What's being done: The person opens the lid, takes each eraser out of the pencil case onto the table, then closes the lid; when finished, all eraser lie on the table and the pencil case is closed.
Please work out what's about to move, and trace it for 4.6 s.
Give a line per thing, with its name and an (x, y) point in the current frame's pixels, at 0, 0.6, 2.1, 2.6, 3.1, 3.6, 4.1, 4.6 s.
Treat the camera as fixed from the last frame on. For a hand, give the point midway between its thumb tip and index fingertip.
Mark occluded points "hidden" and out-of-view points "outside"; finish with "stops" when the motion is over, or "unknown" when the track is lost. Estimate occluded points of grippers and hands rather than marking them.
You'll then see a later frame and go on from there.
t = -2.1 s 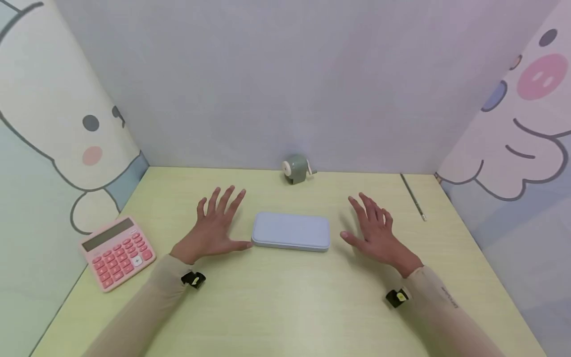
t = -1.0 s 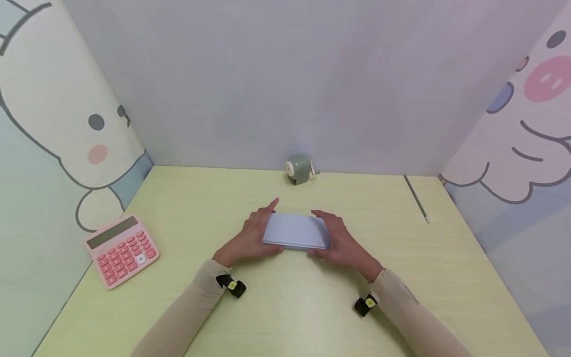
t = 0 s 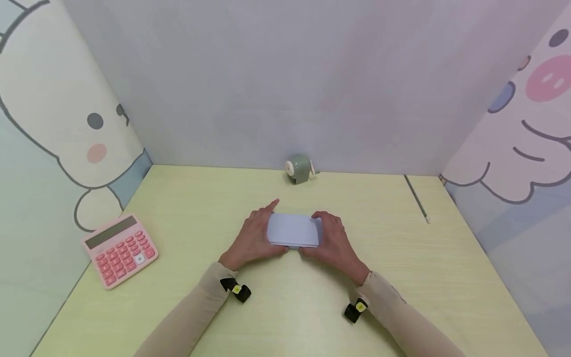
light blue pencil case: (294, 231) (294, 231) (296, 226) (296, 222) stops
dark pink eraser: hidden hidden (296, 230) (296, 230) (296, 230) (293, 230) (298, 229) (317, 217)
left hand: (283, 225) (274, 222) (270, 224) (268, 224) (269, 225) (269, 227) stops
right hand: (308, 234) (311, 230) (324, 194) (342, 189) (307, 226) (294, 232) (294, 234) (317, 220)

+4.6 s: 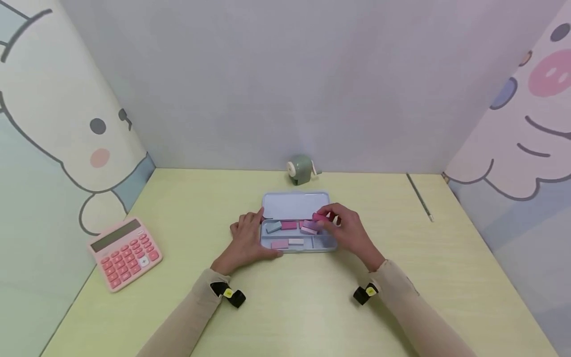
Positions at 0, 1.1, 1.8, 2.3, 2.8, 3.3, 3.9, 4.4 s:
dark pink eraser: (319, 217) (342, 218) stops
purple eraser: (310, 225) (310, 225) (310, 225) (310, 225) (310, 225) (317, 222) (331, 215) (354, 213)
right hand: (319, 221) (341, 221) (332, 218) (313, 229) (314, 228) (322, 223) (337, 218) (361, 215)

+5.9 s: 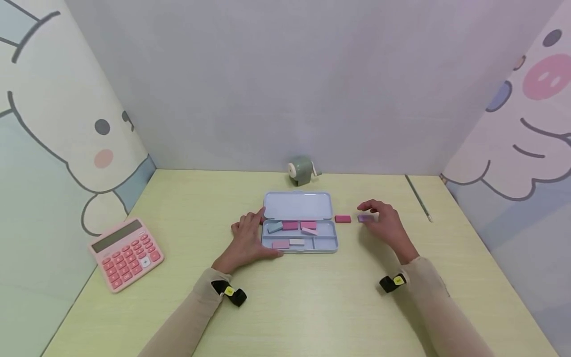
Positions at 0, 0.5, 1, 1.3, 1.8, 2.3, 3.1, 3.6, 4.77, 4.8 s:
pale pink eraser: (309, 231) (309, 231) (308, 231) (307, 230) (311, 223) (326, 223) (344, 230) stops
right hand: (365, 215) (322, 229) (311, 236) (311, 234) (315, 227) (331, 227) (350, 234) (348, 231) (317, 226) (317, 226)

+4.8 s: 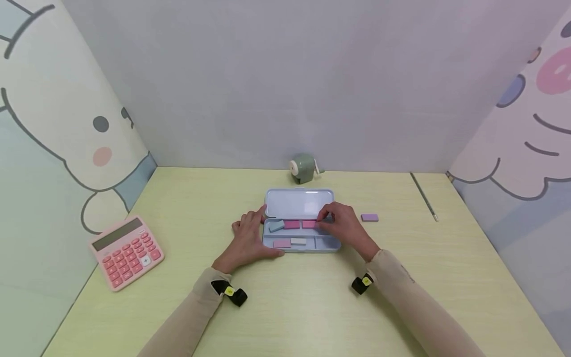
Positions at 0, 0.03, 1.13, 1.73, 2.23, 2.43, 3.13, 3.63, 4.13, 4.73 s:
bright pink eraser: (310, 224) (310, 224) (317, 221) (337, 221) (354, 221) (360, 224) (373, 230) stops
right hand: (319, 226) (319, 226) (324, 225) (347, 228) (364, 231) (371, 231) (382, 235) (374, 231) (339, 229) (306, 226)

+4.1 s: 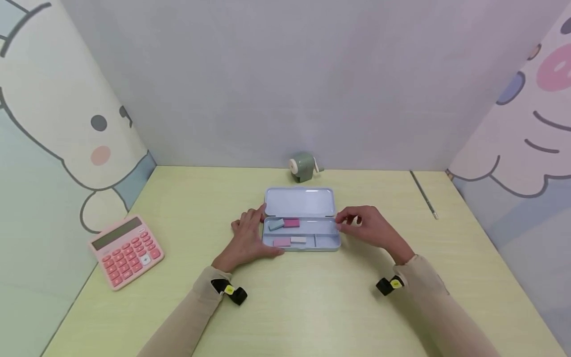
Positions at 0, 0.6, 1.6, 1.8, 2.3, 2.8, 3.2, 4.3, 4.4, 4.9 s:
light blue eraser: (277, 224) (277, 224) (277, 224) (277, 225) (278, 225) (300, 219) (328, 226) (347, 239) stops
right hand: (338, 227) (305, 225) (280, 227) (279, 227) (279, 227) (304, 223) (334, 230) (355, 243) (355, 243) (350, 241)

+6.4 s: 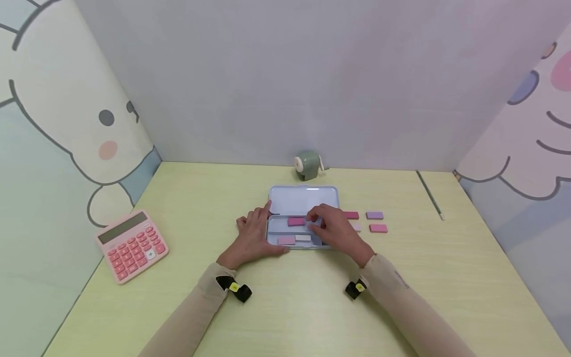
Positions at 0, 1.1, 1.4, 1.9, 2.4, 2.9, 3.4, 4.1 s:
magenta eraser: (296, 221) (295, 223) (296, 224) (303, 221) (317, 219) (329, 224) (348, 227) (376, 238)
right hand: (308, 227) (300, 224) (301, 226) (308, 227) (323, 230) (336, 233) (357, 237) (387, 246)

